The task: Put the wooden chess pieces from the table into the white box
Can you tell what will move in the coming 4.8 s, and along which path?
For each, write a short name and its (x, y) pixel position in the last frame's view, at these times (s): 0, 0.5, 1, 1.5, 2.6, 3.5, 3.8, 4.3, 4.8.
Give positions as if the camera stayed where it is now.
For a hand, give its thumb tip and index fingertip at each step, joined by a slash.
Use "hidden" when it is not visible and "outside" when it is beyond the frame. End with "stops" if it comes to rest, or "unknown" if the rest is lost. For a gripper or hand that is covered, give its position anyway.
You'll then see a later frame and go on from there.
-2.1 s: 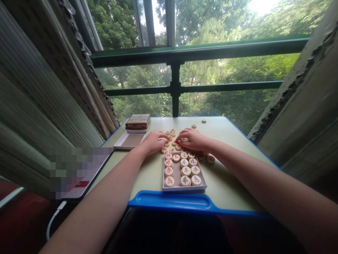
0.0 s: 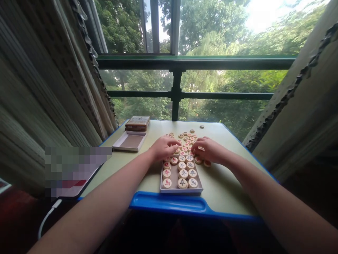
round wooden chess piece: hidden hidden (190, 144) (184, 139) hidden hidden hidden hidden hidden
left hand: (177, 146)/(181, 146) (181, 148)/(181, 154) (182, 148)/(182, 146) (184, 142)/(187, 140) (172, 137)/(173, 136) (167, 142)/(170, 142) (164, 143)/(169, 141) (160, 142)/(168, 134) (160, 141)/(165, 135)
right hand: (195, 149)/(191, 152) (194, 154)/(190, 152) (191, 144)/(190, 146) (186, 143)/(182, 139) (192, 148)/(192, 145) (191, 152)/(189, 149) (191, 152)/(189, 149) (198, 142)/(192, 142) (196, 144)/(191, 145)

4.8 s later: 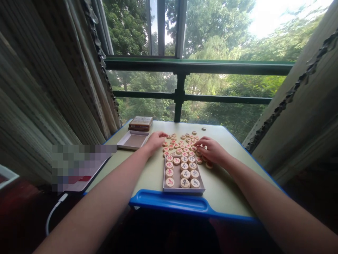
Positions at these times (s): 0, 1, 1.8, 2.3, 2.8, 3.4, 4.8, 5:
round wooden chess piece with red character: (168, 137) (171, 133) (183, 144) (184, 143) (185, 144) stops
left hand: (164, 142)/(169, 137) (173, 133)/(171, 132) (183, 146)/(184, 144) (184, 148)/(184, 145) (186, 148)/(185, 146) (185, 148)/(185, 146) (186, 150)/(185, 150) (185, 146)/(185, 150)
right hand: (199, 146)/(194, 147) (197, 143)/(193, 144) (187, 148)/(184, 143) (188, 149)/(184, 142) (188, 149)/(186, 144) (188, 150)/(185, 144) (188, 149)/(184, 143) (187, 151)/(187, 146)

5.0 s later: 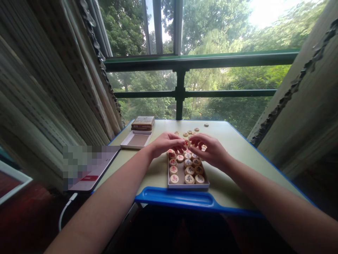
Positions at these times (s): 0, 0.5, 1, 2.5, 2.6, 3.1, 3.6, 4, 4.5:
round wooden chess piece with red character: (187, 143) (186, 142) (187, 143) (178, 152) (179, 154) stops
left hand: (186, 142)/(187, 146) (186, 142)/(186, 146) (185, 144)/(185, 143) (176, 146)/(180, 147) (175, 145)/(179, 146) (170, 136)/(171, 140) (174, 136)/(175, 136) (175, 130)/(176, 133) (175, 131)/(176, 134)
right hand: (189, 147)/(188, 142) (187, 149)/(186, 143) (188, 149)/(185, 140) (180, 154)/(179, 151) (180, 155)/(178, 152) (188, 140)/(188, 142) (202, 136)/(200, 136) (197, 138)/(197, 133) (196, 137)/(193, 135)

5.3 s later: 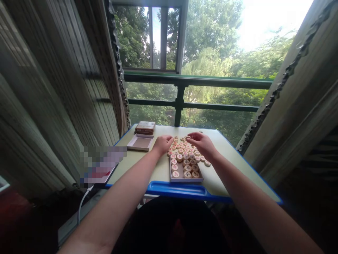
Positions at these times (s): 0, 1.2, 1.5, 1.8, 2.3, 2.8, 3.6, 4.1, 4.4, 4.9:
round wooden chess piece with red character: (187, 138) (178, 149) (176, 150) (176, 151) (172, 150) (181, 143) (181, 148) (183, 149) (181, 150) (181, 160)
left hand: (174, 138)/(174, 140) (176, 155)/(177, 149) (176, 154)/(173, 149) (176, 156)/(173, 150) (176, 153)/(173, 149) (180, 147)/(179, 145) (180, 150)/(181, 147) (181, 151)/(181, 149) (180, 154)/(180, 151) (173, 154)/(177, 154)
right hand: (186, 139)/(186, 136) (181, 153)/(178, 148) (179, 156)/(176, 148) (179, 154)/(177, 149) (177, 154)/(174, 149) (182, 146)/(180, 143) (185, 150)/(182, 145) (184, 151)/(184, 147) (183, 152)/(183, 150) (181, 161)/(181, 159)

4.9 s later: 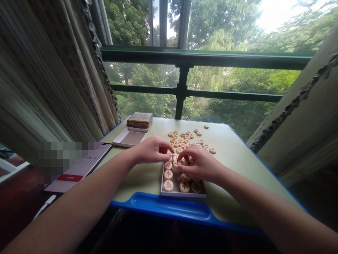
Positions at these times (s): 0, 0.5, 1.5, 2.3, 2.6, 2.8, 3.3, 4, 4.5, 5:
left hand: (168, 157)/(174, 156) (165, 160)/(171, 164) (164, 159)/(170, 162) (163, 158)/(170, 162) (166, 154)/(170, 157) (171, 144)/(173, 143) (158, 144)/(168, 137) (162, 144)/(165, 141) (161, 142)/(169, 139) (159, 143)/(168, 138)
right hand: (178, 166)/(178, 163) (177, 168)/(177, 164) (178, 169)/(176, 165) (180, 167)/(177, 173) (186, 153)/(183, 155) (197, 144)/(193, 142) (195, 145)/(191, 146) (198, 140)/(195, 139) (194, 135)/(193, 132) (196, 138)/(194, 133)

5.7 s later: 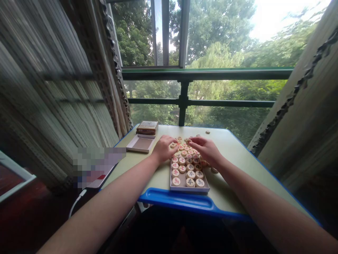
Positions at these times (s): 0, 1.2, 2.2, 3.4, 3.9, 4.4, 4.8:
round wooden chess piece with red character: (188, 141) (183, 146) (181, 160) (182, 168) stops
left hand: (177, 145)/(177, 144) (183, 150)/(184, 144) (182, 156)/(182, 158) (185, 156)/(183, 154) (169, 148)/(166, 147) (169, 149)/(168, 149) (171, 149)/(170, 148)
right hand: (188, 143)/(187, 140) (186, 150)/(184, 144) (185, 163)/(183, 159) (184, 153)/(185, 151) (195, 151)/(192, 152) (200, 149)/(197, 148) (207, 151)/(203, 149)

